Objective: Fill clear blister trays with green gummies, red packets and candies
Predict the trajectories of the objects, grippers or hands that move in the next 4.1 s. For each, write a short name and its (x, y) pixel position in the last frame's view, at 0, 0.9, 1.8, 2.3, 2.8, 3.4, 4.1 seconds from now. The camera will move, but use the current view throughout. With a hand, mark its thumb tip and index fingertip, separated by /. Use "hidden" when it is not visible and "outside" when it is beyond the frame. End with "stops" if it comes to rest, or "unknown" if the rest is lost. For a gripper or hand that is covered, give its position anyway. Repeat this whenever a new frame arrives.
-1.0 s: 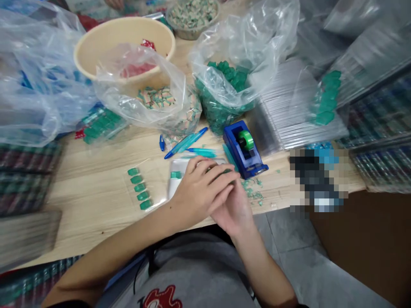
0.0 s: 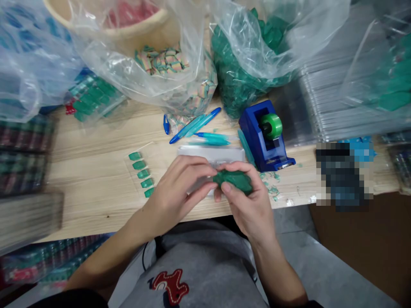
handful of green gummies: (234, 181) (236, 191) (237, 196) (248, 195) (228, 194) (234, 198) (237, 196)
green gummy: hidden (217, 185) (216, 194) (197, 193) (196, 189) (209, 202) (212, 198)
left hand: (212, 181)/(218, 176) (210, 188)/(216, 188) (209, 201)/(209, 205) (188, 191)/(181, 197) (188, 186)/(196, 184) (201, 212)/(206, 200) (198, 197)/(204, 191)
right hand: (221, 183)/(228, 170) (216, 193)/(221, 181) (213, 202)/(222, 188) (227, 190)/(241, 188) (207, 202)/(213, 182) (209, 204)/(217, 196) (216, 198)/(225, 192)

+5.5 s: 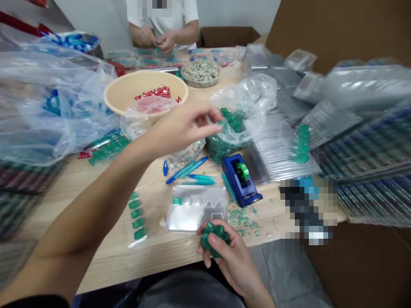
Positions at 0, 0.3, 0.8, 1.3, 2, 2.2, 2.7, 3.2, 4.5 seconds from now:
handful of green gummies: (215, 239) (223, 240) (226, 231) (212, 232) (221, 223) (217, 221) (209, 229) (212, 227) (218, 225)
green gummy: hidden hidden hidden (198, 229) (184, 200) stops
left hand: (218, 123)/(218, 118) (249, 74)/(257, 66) (213, 232)/(219, 219) (195, 233)/(198, 231) (181, 202)/(188, 196) (184, 203)/(191, 197) (206, 226)/(213, 215) (200, 220)/(205, 214) (196, 203)/(200, 198)
right hand: (209, 234)/(205, 229) (218, 236)/(215, 228) (220, 230)/(213, 217) (199, 233)/(199, 227) (213, 219)/(211, 216) (211, 217)/(209, 210) (197, 234)/(197, 210) (199, 225)/(198, 216) (207, 218)/(207, 207)

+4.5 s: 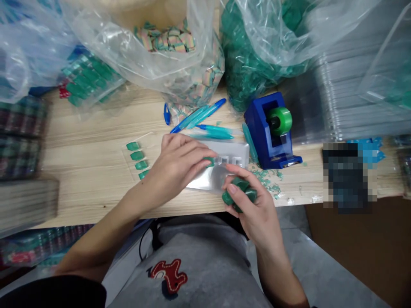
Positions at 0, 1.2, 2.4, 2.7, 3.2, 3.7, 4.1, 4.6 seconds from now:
handful of green gummies: (239, 193) (251, 199) (257, 222) (254, 198) (272, 188) (259, 199) (268, 204) (271, 209)
green gummy: hidden (234, 189) (226, 227) (225, 189) (225, 163) stops
left hand: (210, 163)/(216, 157) (226, 198)/(229, 194) (231, 233)/(214, 233) (225, 194)/(227, 185) (228, 168)/(230, 159) (242, 191)/(252, 180) (246, 192)/(253, 185) (245, 188)/(246, 194)
right hand: (225, 184)/(225, 169) (230, 195)/(237, 184) (227, 226)/(236, 228) (231, 191)/(232, 192) (250, 181)/(251, 170) (242, 204)/(248, 163) (253, 196)/(251, 181) (242, 199)/(253, 179)

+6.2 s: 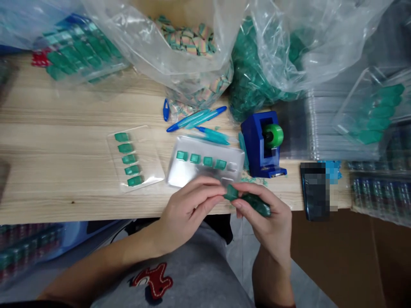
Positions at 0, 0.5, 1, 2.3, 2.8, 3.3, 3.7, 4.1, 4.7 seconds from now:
handful of green gummies: (256, 204) (251, 178) (272, 190) (290, 222) (277, 209) (264, 197) (264, 197) (263, 198) (259, 190)
green gummy: (231, 192) (233, 165) (234, 167) (234, 167) (234, 167) (234, 167) (234, 167) (234, 167) (239, 175)
left hand: (218, 195)/(226, 196) (186, 183)/(193, 174) (215, 178)/(215, 178) (254, 206)/(251, 208) (216, 192)/(226, 187) (224, 174)/(226, 175) (219, 171)/(225, 168) (218, 172)/(221, 173) (229, 172)/(238, 172)
right hand: (228, 200)/(230, 186) (237, 171)/(231, 162) (252, 179)/(250, 160) (268, 206)/(274, 197) unknown

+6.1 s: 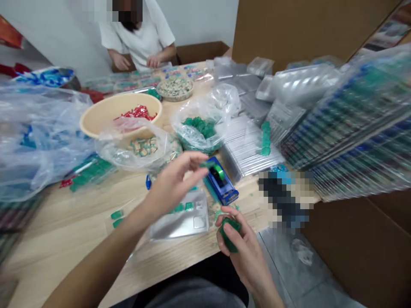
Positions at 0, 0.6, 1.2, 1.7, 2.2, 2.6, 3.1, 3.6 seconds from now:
handful of green gummies: (230, 233) (222, 241) (202, 237) (206, 219) (226, 219) (241, 219) (230, 233) (222, 247)
green gummy: hidden hidden (190, 228) (195, 213) (196, 203) stops
left hand: (205, 171)/(209, 162) (205, 141)/(216, 143) (188, 225)/(191, 229) (169, 225)/(175, 219) (179, 221)/(182, 225) (217, 222)/(223, 226) (169, 233)/(169, 241) (168, 230)/(164, 240)
right hand: (224, 221)/(221, 210) (216, 237)/(209, 217) (196, 239)/(186, 216) (197, 219)/(188, 205) (199, 205)/(194, 197) (234, 210)/(235, 199) (221, 229)/(217, 223) (212, 241)/(207, 235)

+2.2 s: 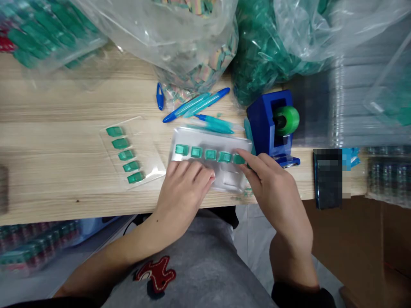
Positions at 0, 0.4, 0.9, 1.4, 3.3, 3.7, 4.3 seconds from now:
handful of green gummies: (291, 203) (311, 209) (276, 211) (261, 220) (289, 215) (258, 211) (115, 170)
clear blister tray with green gummies: (133, 154) (133, 154) (133, 154) (133, 154) (48, 115) (46, 78) (43, 17)
clear blister tray with green gummies: (210, 160) (210, 160) (210, 160) (210, 160) (254, 179) (216, 175) outside
green gummy: (196, 152) (196, 152) (196, 152) (196, 152) (238, 164) (195, 162) outside
green gummy: (211, 154) (211, 154) (211, 154) (211, 154) (257, 165) (217, 160) outside
green gummy: (225, 157) (225, 157) (225, 157) (225, 157) (276, 166) (238, 160) outside
green gummy: (238, 159) (240, 159) (240, 159) (240, 159) (300, 168) (262, 157) outside
left hand: (212, 175)/(213, 179) (274, 200)/(271, 202) (196, 184)/(193, 189) (195, 181)/(188, 188) (49, 130)/(57, 130) unknown
right hand: (242, 163)/(234, 149) (301, 193)/(308, 178) (264, 201)/(259, 192) (248, 209)/(243, 201) (301, 199)/(286, 186) (259, 189)/(249, 178) (72, 123)/(98, 123)

